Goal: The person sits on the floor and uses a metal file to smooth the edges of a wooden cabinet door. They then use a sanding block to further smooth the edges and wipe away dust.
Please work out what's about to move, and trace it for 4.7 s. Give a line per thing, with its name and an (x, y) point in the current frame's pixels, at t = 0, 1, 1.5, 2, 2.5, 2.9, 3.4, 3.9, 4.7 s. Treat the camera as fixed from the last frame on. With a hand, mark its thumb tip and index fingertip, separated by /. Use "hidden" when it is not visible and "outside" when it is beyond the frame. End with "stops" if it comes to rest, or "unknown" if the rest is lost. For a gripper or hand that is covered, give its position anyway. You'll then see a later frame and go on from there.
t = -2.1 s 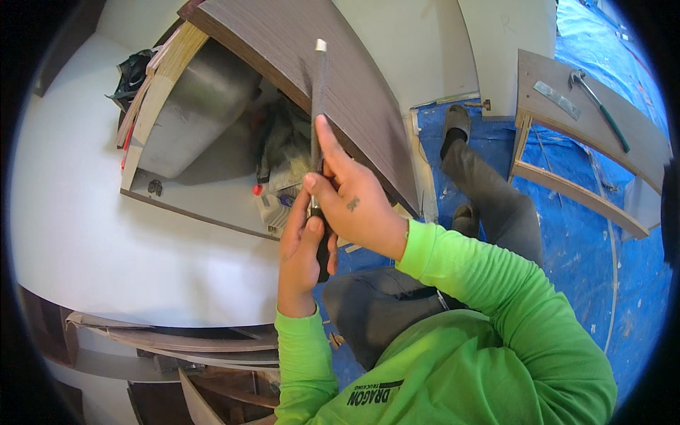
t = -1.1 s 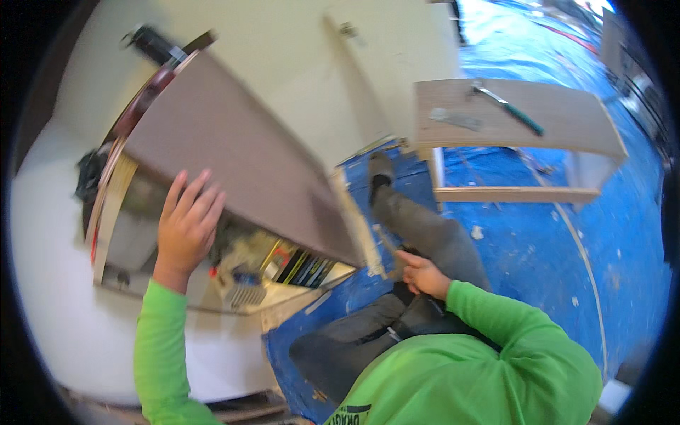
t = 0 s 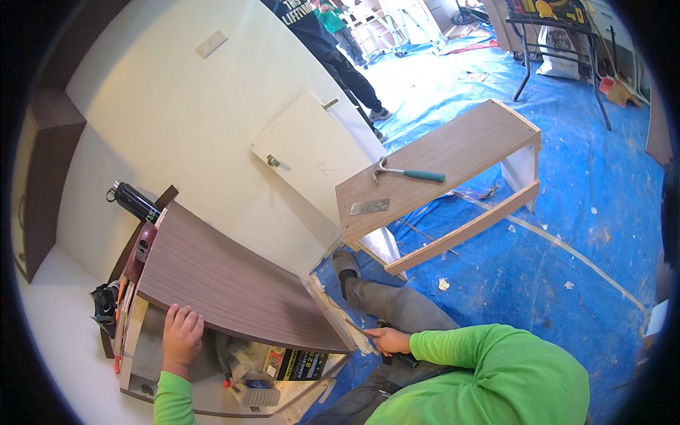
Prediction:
metal file with black handle: (373, 336) (376, 328) (370, 332) (368, 316) (367, 334) (369, 336) (379, 326) stops
left hand: (200, 329)/(198, 319) (203, 325)/(202, 323) (209, 322)/(208, 318) (350, 353)/(349, 349) (352, 344)/(344, 326) (368, 346)/(359, 325) (352, 354)/(348, 360) (352, 347)/(349, 356) (331, 342)/(327, 351)
right hand: (374, 343)/(362, 332) (380, 336)/(365, 322) (370, 339)/(359, 323) (372, 331)/(376, 333) (374, 345)/(372, 345) (376, 346)/(374, 346) (378, 335)/(385, 335) unknown

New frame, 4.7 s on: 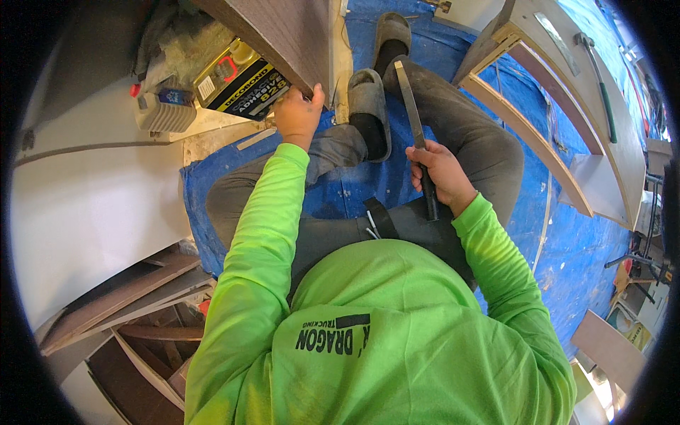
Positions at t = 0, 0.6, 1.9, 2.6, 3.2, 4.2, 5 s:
left hand: (321, 86)/(304, 93) (321, 105)/(310, 104) (305, 104)/(308, 100) (309, 126)/(302, 140) (330, 115)/(323, 119) (338, 112)/(337, 115) (328, 109)/(329, 118)
right hand: (408, 150)/(414, 156) (408, 149)/(412, 157) (395, 146)/(402, 157) (403, 150)/(405, 163) stops

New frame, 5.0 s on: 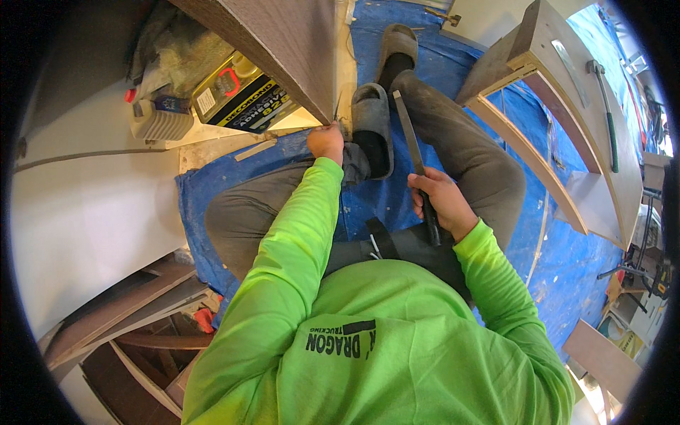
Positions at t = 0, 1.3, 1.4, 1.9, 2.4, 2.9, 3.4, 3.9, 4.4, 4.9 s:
metal file with black handle: (419, 167) (420, 167) (420, 168) (419, 168) (419, 167) (419, 165) (419, 166) (418, 165) (419, 153) (374, 151)
left hand: (332, 122)/(332, 131) (328, 126)/(321, 126) (327, 127)/(320, 128) (335, 126)/(319, 128) (336, 124)/(321, 127) (328, 113)/(314, 121) (324, 109)/(310, 116) (324, 108)/(305, 114) (338, 144)/(335, 154) (373, 189)/(371, 173)
right hand: (411, 177)/(416, 186) (411, 176)/(413, 185) (410, 177)/(412, 185) (409, 177)/(411, 185) (410, 177)/(412, 186) (410, 175)/(411, 184) (409, 175)/(413, 184) (409, 176)/(411, 184) (411, 161)/(406, 171) (386, 151)/(388, 151)

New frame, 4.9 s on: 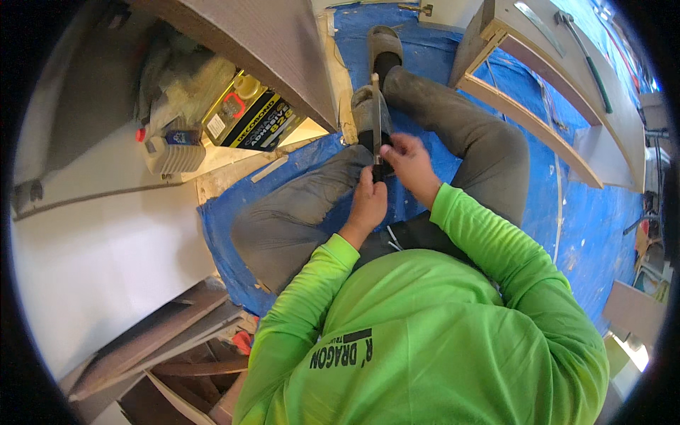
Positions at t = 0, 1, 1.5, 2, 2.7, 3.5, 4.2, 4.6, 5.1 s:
metal file with black handle: (377, 149) (391, 144) (383, 174) (382, 178) (382, 177) (381, 179) (381, 178) (383, 175) (392, 145)
left hand: (384, 185)/(379, 170) (393, 191)/(385, 175) (395, 190)/(380, 182) (392, 192)/(377, 183) (395, 193)/(380, 185) (391, 194)/(381, 181) (393, 192)/(377, 182) (395, 192)/(380, 184) (392, 195)/(385, 180)
right hand: (387, 146)/(390, 145) (325, 127)/(325, 129) (322, 125)/(326, 131) (321, 127)/(325, 133) (319, 126)/(324, 132) (320, 125)/(323, 132) (320, 128)/(323, 133) (322, 125)/(323, 129) (324, 128)/(324, 127)

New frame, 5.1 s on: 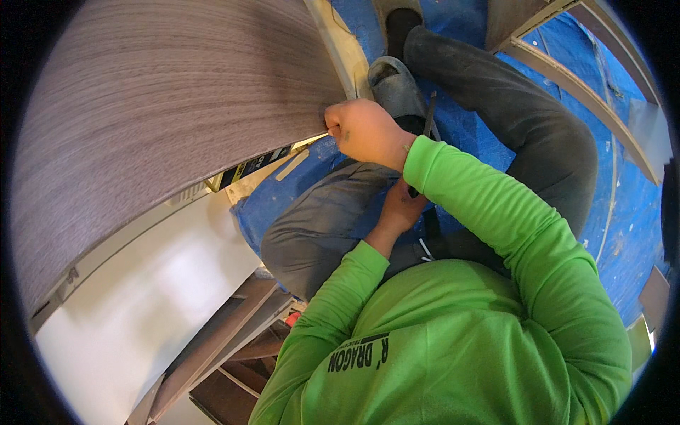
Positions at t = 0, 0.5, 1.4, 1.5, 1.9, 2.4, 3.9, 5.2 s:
metal file with black handle: (427, 130) (428, 128) (420, 164) (425, 148) (417, 157) hidden hidden hidden
left hand: (431, 191)/(423, 169) (428, 190)/(422, 174) (432, 188)/(419, 173) (433, 188)/(417, 172) (438, 195)/(417, 168) (336, 221)/(343, 209) unknown
right hand: (336, 130)/(337, 128) (339, 126)/(341, 125) (362, 96)/(365, 101) (371, 78)/(376, 87) (445, 174)/(443, 169) unknown

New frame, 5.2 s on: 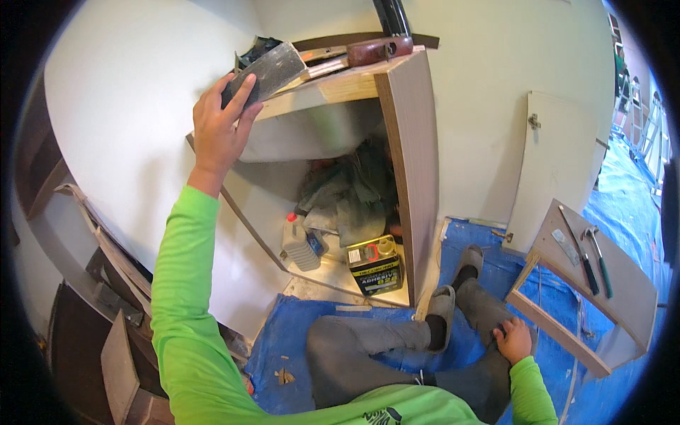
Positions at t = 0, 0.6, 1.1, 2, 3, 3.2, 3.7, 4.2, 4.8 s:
wooden sanding block with dark sandpaper: (266, 76) (440, 308) (441, 242) (413, 195) (407, 99) (427, 192) (425, 199) (409, 198) (408, 179)
left hand: (256, 104)/(250, 74) (427, 326)/(430, 311) (374, 220)/(371, 188) (270, 55)/(268, 57) (273, 63)/(265, 56) (291, 64)/(278, 56) (272, 56)/(265, 57) stops
right hand: (497, 332)/(504, 330) (433, 323)/(441, 297) (431, 253)/(461, 220) (404, 216)/(429, 177) (382, 89)/(409, 40) (416, 209)/(444, 167) (414, 199)/(436, 174) (397, 203)/(423, 176) (395, 189)/(421, 160)

